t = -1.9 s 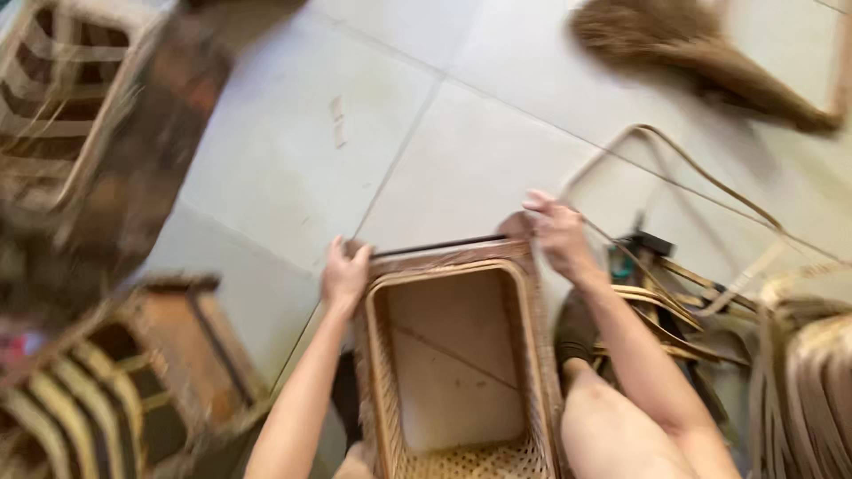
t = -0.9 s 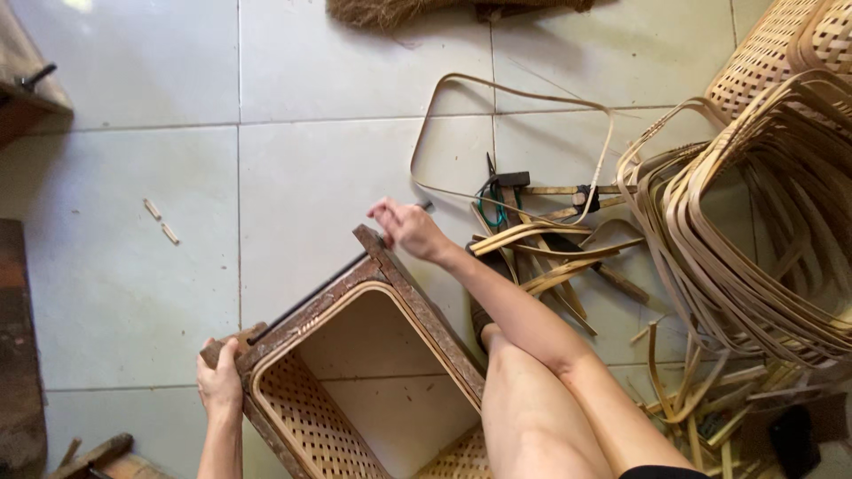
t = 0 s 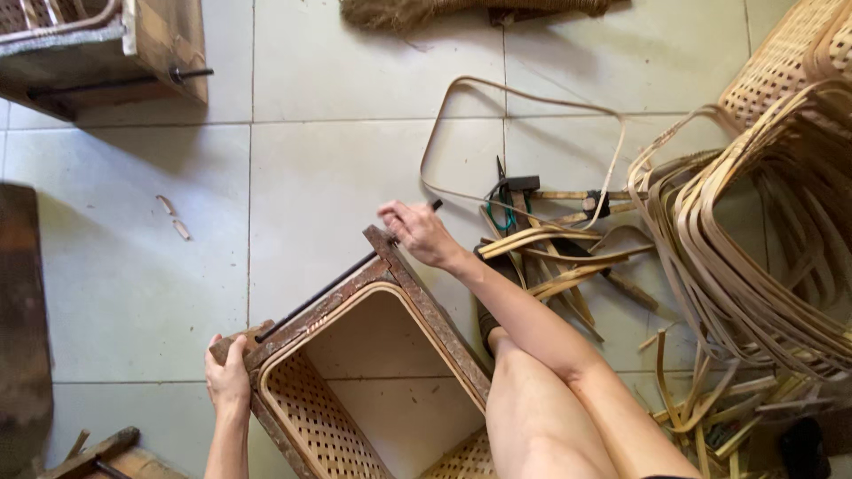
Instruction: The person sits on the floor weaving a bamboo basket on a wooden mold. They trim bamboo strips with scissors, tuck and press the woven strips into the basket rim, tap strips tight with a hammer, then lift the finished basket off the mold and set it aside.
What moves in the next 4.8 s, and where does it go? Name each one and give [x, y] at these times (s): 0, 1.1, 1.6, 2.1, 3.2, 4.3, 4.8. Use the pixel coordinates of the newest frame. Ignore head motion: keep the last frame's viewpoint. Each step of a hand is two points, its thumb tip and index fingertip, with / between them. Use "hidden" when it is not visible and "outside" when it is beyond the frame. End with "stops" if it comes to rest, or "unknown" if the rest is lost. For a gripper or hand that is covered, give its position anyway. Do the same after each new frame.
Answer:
wooden mold with woven bamboo basket: [377, 386] [386, 383] [296, 284] [286, 274] [283, 282] [277, 284] [270, 287]
small metal wrench: [431, 208] [438, 309] [435, 227] [465, 310] [495, 300] [482, 305] [490, 304]
left hand: [240, 338]/[217, 335] [333, 445]/[307, 423] [271, 398]/[231, 375] [321, 441]/[320, 438] [319, 453]/[323, 444] [306, 449]/[291, 443] [300, 454]/[290, 448]
right hand: [386, 219]/[381, 213] [434, 329]/[430, 284] [439, 236]/[432, 226] [475, 327]/[464, 312] [458, 321]/[454, 315] [459, 335]/[447, 321] [462, 332]/[446, 312]

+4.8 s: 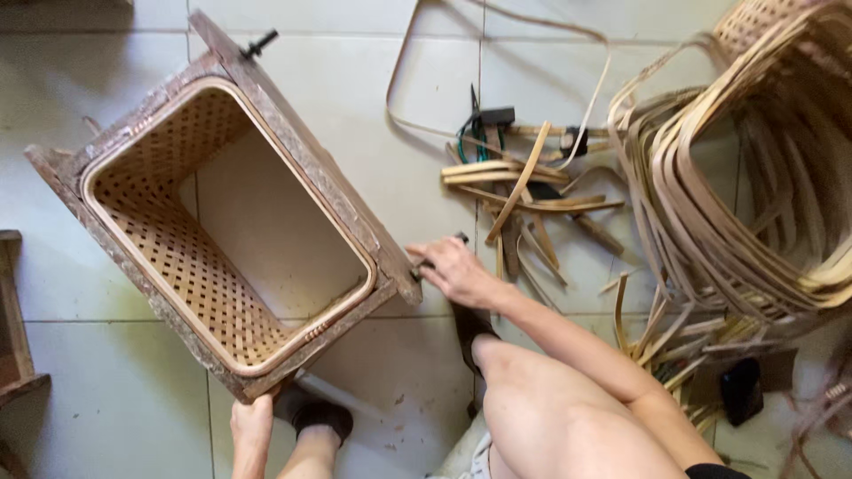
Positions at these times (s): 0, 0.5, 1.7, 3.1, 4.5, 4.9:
wooden mold with woven bamboo basket: [229, 224] [231, 224] [234, 222] [236, 221] [247, 213] [245, 215]
small metal wrench: [455, 242] [453, 243] [496, 235] [481, 234] hidden [421, 245]
left hand: [267, 388]/[257, 382] [270, 386]/[261, 383] [271, 385]/[261, 384] [278, 383]/[271, 383] [289, 378]/[271, 353] [288, 378]/[270, 356]
right hand: [425, 269]/[410, 250] [420, 270]/[408, 255] [445, 255]/[430, 237] [431, 251]/[415, 247] [442, 248]/[419, 207] [481, 134]/[505, 127]

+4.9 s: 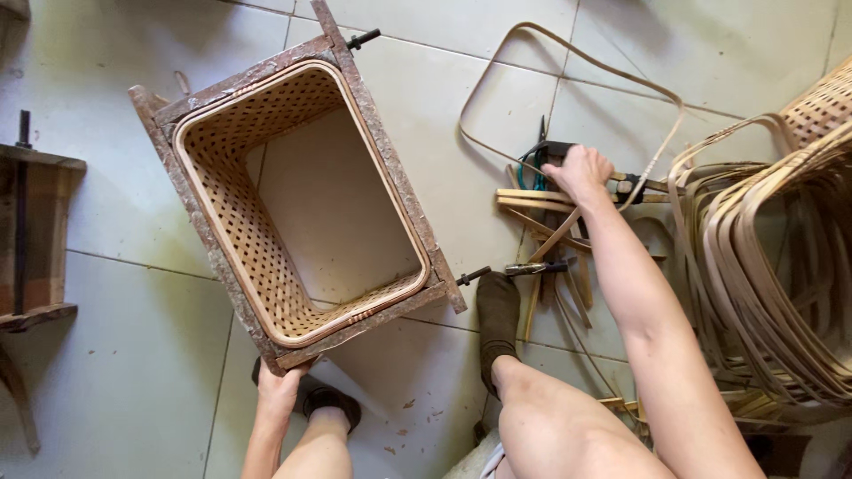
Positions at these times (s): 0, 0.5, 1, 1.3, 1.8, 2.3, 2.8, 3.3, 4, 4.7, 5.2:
wooden mold with woven bamboo basket: [301, 200] [305, 196] [315, 182] [319, 176] [320, 177] [321, 178] [292, 206] [292, 209] [300, 194] [316, 184] [318, 186]
hammer with wooden handle: [554, 165] [569, 129] [537, 219] [448, 427] [439, 413] [490, 332] [628, 327] [608, 319] stops
knife with dark blade and wooden handle: [623, 268] [623, 268] [623, 268] [623, 268] [623, 268] [623, 268] [623, 268] [641, 289] [628, 273] [469, 191] [426, 122]
left hand: [305, 366]/[291, 340] [308, 356]/[292, 330] [313, 334]/[293, 307] [312, 331]/[293, 304] [311, 339]/[299, 310] [315, 349]/[297, 313] [287, 355]/[245, 315] [352, 329]/[354, 309] [342, 328]/[336, 311] [347, 310]/[335, 308] [348, 308]/[333, 309]
right hand: [540, 169]/[563, 168] [564, 115]/[575, 109] [551, 215]/[548, 199] outside [496, 452]/[452, 378] [479, 330]/[468, 303] [608, 318]/[632, 301] [654, 288]/[652, 278] [624, 287]/[638, 268] [476, 203]/[465, 176] [415, 121]/[409, 94]

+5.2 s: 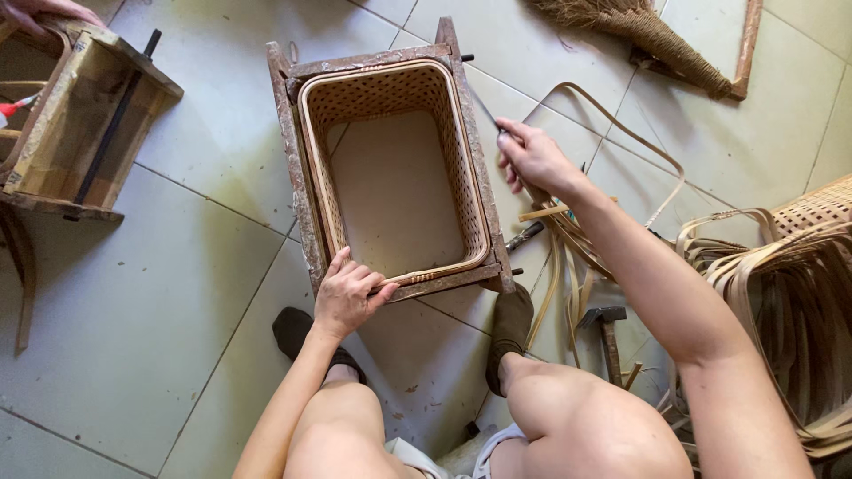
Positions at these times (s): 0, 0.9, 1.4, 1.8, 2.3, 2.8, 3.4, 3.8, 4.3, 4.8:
knife with dark blade and wooden handle: [510, 144] [500, 151] [551, 309] [543, 305] [511, 313] [442, 283] [518, 270] [507, 273] [521, 175] [418, 40]
left hand: [394, 286]/[377, 285] [395, 285]/[377, 286] [395, 285]/[378, 285] [395, 286]/[377, 285] [365, 291]/[367, 279] [358, 294]/[361, 282] [364, 295]/[362, 283] [362, 296]/[362, 282] [352, 247]/[329, 204] [332, 228]/[307, 182]
right hand: [499, 141]/[495, 120] [501, 150]/[490, 138] [563, 298]/[536, 286] [539, 294]/[524, 288] [516, 320]/[497, 297] [463, 297]/[438, 280] [530, 287]/[507, 270] [545, 286]/[501, 267] [532, 193]/[513, 188] [407, 50]/[402, 52]

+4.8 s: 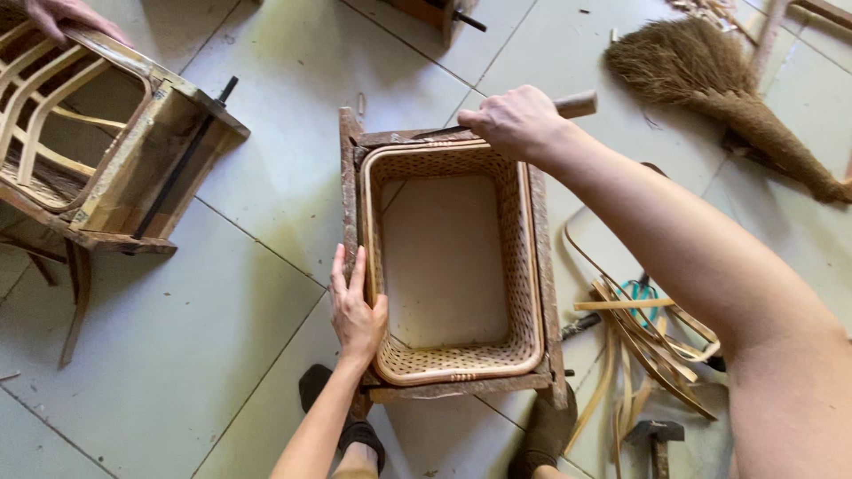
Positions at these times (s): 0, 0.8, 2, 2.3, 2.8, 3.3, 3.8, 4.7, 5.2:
knife with dark blade and wooden handle: [499, 120] [491, 115] [559, 102] [594, 190] [585, 215] [598, 217] [607, 425] [644, 416] [608, 368]
left hand: [376, 295]/[359, 247] [377, 304]/[360, 256] [376, 304]/[360, 255] [380, 300]/[363, 252] [380, 298]/[363, 249] [380, 298]/[362, 251] [485, 372]/[484, 356] [486, 386]/[482, 374] [501, 386]/[494, 372]
right hand: [485, 124]/[479, 124] [469, 116]/[471, 112] [582, 95]/[586, 97] [581, 188]/[587, 192] [565, 202]/[574, 210] [593, 215]/[595, 216] [593, 413]/[577, 403] [621, 397]/[611, 388] [559, 385]/[557, 375]

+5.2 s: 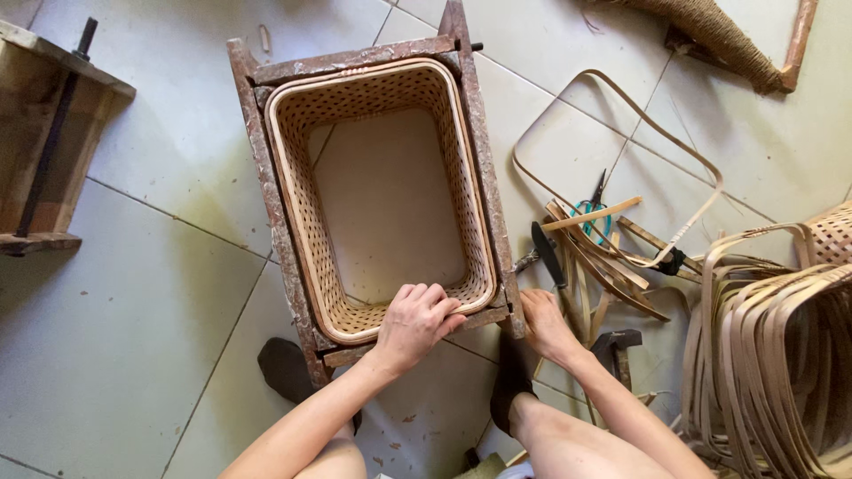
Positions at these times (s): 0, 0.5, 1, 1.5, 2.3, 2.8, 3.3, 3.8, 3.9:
wooden mold with woven bamboo basket: [379, 200] [376, 200] [373, 201] [372, 200] [372, 201] [371, 202] [444, 281] [363, 146] [348, 106]
left hand: [461, 319]/[453, 307] [461, 323]/[453, 308] [461, 324]/[452, 308] [458, 325]/[446, 316] [462, 323]/[450, 315] [419, 345]/[435, 306] [456, 327]/[441, 271] [395, 7]/outside outside
right hand: [521, 309]/[519, 300] [521, 316]/[515, 288] [522, 325]/[514, 290] [495, 339]/[508, 285] [499, 338]/[504, 300] [540, 303]/[550, 267] [534, 300]/[543, 264] [533, 291]/[533, 253] [534, 289]/[532, 248]

